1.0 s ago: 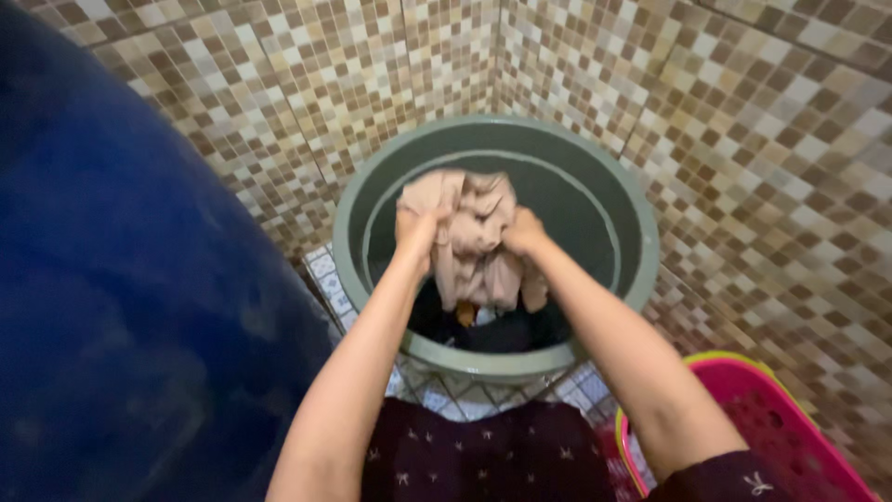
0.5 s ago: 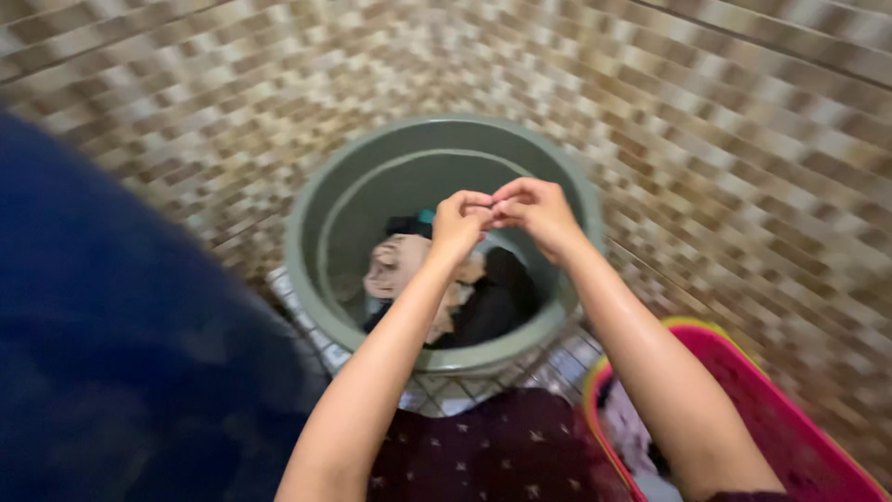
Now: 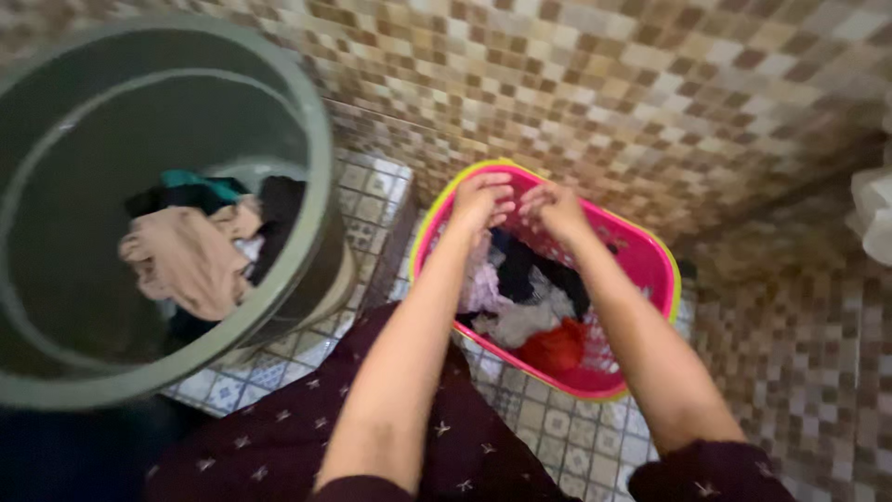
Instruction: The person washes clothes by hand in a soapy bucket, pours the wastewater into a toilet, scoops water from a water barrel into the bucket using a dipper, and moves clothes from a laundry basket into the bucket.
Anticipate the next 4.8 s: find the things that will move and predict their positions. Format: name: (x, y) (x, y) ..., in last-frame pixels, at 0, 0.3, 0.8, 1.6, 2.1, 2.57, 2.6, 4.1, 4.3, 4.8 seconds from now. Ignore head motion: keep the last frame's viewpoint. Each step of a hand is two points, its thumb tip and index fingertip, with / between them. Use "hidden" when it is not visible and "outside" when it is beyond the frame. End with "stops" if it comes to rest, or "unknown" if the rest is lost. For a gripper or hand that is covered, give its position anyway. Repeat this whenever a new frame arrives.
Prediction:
light pink patterned garment: (481, 279) (505, 261) (482, 266) (497, 212) (162, 72) (136, 221) (152, 224) (234, 240) stops
small black garment: (517, 272) (517, 272) (517, 272) (517, 272) (517, 272) (517, 272) (517, 272) (517, 272) (550, 261) (524, 216)
left hand: (505, 189)/(512, 174) (499, 231)/(501, 222) (470, 239)/(476, 227) (504, 223)/(481, 184) (188, 108)/(75, 38) (121, 207)/(80, 202) (135, 212)/(94, 206) (508, 271)/(518, 261) (512, 271)/(520, 258) (527, 249)/(502, 182)
right hand: (535, 207)/(525, 198) (505, 277)/(526, 244) (471, 250)/(493, 247) (512, 220)/(509, 197) (287, 146)/(276, 49) (182, 211)/(171, 171) (185, 209)/(171, 170) (537, 290)/(548, 258) (554, 276)/(563, 269) (585, 239)/(568, 216)

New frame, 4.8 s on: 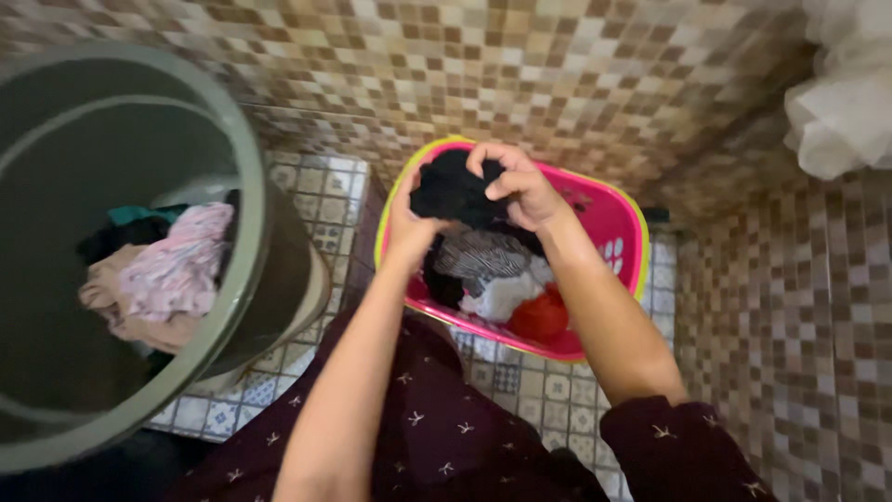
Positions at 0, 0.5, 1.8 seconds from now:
small black garment: (459, 190) (95, 194) (161, 229)
left hand: (460, 221)/(424, 157) outside (434, 224)/(437, 211)
right hand: (499, 197)/(481, 178) (86, 177)/(88, 160) (514, 288)/(517, 245)

